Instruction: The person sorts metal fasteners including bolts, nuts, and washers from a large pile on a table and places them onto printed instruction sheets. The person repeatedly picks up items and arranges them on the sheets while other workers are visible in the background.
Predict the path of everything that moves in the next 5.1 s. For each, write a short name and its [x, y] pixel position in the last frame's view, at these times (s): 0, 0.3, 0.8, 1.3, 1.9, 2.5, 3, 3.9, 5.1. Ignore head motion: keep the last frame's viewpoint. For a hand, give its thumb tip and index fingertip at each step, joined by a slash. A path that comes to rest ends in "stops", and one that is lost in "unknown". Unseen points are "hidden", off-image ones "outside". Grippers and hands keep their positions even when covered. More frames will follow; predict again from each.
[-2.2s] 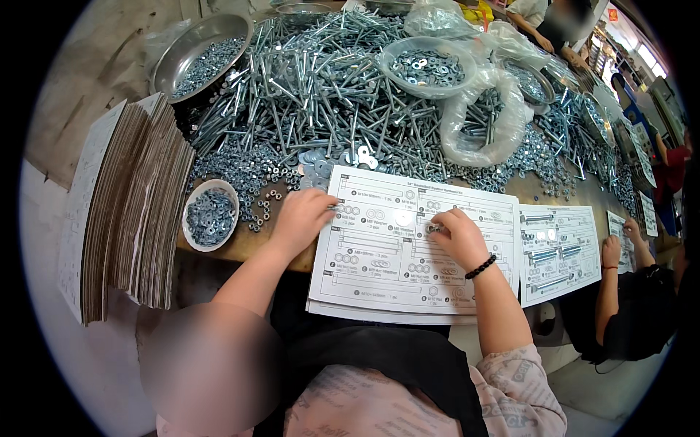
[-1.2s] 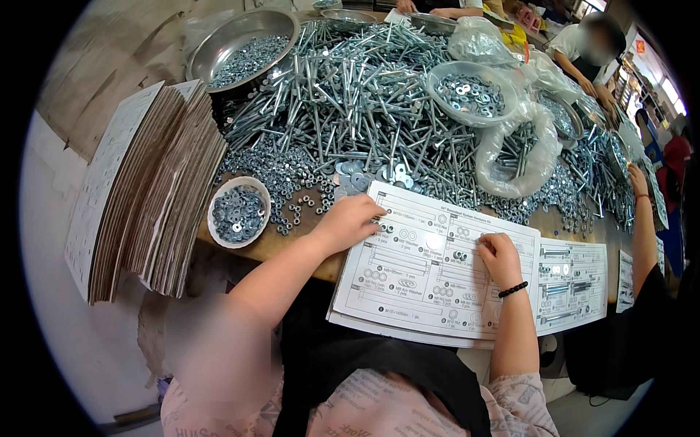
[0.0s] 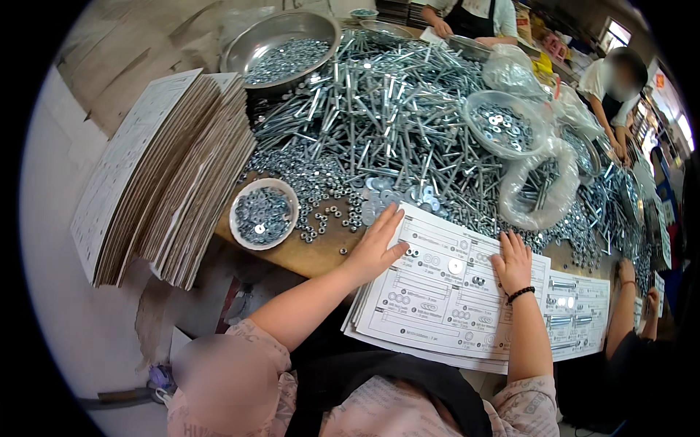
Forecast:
left hand: [404, 245]/[397, 211] [293, 200]/[294, 191] [282, 197]/[281, 192] [394, 237]/[395, 233] [425, 257]/[435, 254] [412, 264]/[423, 261] [413, 265]/[423, 262] [426, 280]/[440, 277] [449, 268]/[460, 261]
right hand: [494, 258]/[504, 235] [502, 255]/[509, 236] [509, 251]/[514, 237] [525, 146]/[528, 134] [494, 139]/[498, 133] [496, 134]/[494, 134] [498, 134]/[496, 130] [486, 332]/[488, 329] [510, 308]/[516, 299]

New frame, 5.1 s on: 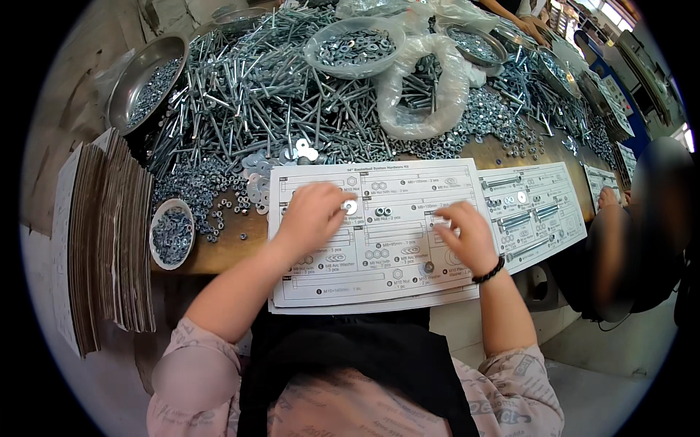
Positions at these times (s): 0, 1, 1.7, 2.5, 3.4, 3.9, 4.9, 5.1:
left hand: [342, 212]/[351, 200] [378, 151]/[382, 151] [431, 225]/[428, 217] [425, 223]/[421, 212] [310, 225]/[318, 212] [235, 158]/[234, 145] [236, 116]/[232, 112] [219, 143]/[220, 134]
right hand: [436, 228]/[438, 217] [424, 162]/[430, 160] [458, 222]/[460, 215] [461, 222]/[463, 212] [348, 216]/[334, 211] [370, 199]/[360, 188] [311, 91]/[309, 82] [364, 101]/[355, 96]

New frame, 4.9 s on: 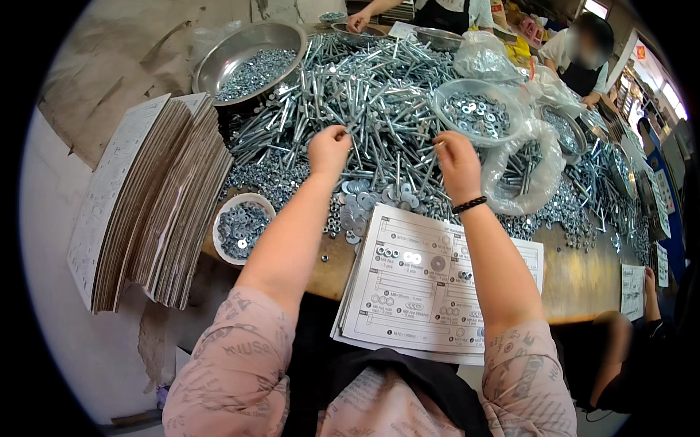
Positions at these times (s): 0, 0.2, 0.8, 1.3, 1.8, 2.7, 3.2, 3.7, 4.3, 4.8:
bunch of steel bolts: [346, 132] [345, 141] [411, 283] [420, 288] [410, 286] stops
bunch of steel bolts: hidden hidden hidden hidden hidden hidden [376, 167] [353, 160] [479, 301] [483, 301]
left hand: [347, 136]/[341, 130] [331, 160]/[332, 150] [384, 291]/[388, 277] [391, 294]/[399, 278] [393, 270]/[403, 262] [375, 182]/[383, 176] [370, 162]/[371, 157] [341, 174]/[346, 171] [446, 292]/[454, 289] [449, 301]/[453, 290]
right hand: [438, 146]/[437, 137] [488, 176]/[479, 169] [413, 297]/[408, 291] [431, 296]/[439, 275] [434, 278]/[425, 266] [422, 204]/[414, 196] [417, 178]/[409, 168] [495, 229]/[486, 216] [501, 290]/[503, 280] [490, 298]/[491, 290]

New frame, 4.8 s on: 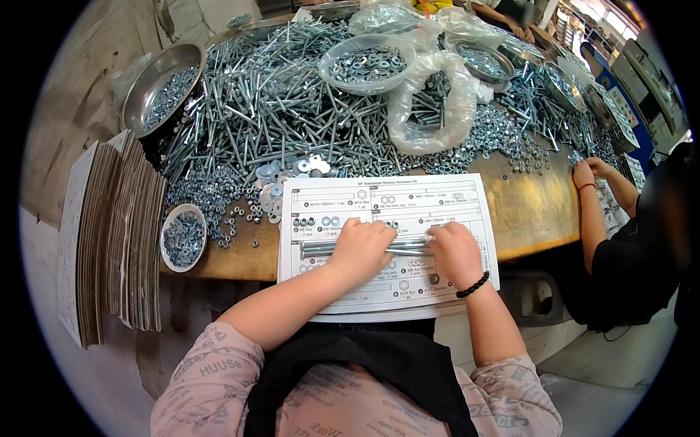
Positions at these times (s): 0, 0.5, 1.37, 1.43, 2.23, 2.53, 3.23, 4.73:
thick hex bolt: hidden hidden hidden hidden [347, 174] [322, 194] stops
long hex bolt: hidden hidden hidden hidden [210, 130] [212, 148] [349, 282] [344, 292]
left hand: [389, 256]/[388, 244] [390, 254]/[393, 238] [310, 234]/[311, 226] [294, 220]/[295, 214] [217, 146]/[211, 148] [211, 168]/[218, 165] [310, 291]/[311, 280] [285, 278]/[285, 265]
right hand: [434, 243]/[432, 234] [426, 252]/[426, 236] [430, 122]/[430, 125] [431, 121]/[431, 124] [370, 161]/[374, 158] [347, 193]/[345, 189] [381, 210]/[377, 202] [519, 181]/[521, 177]

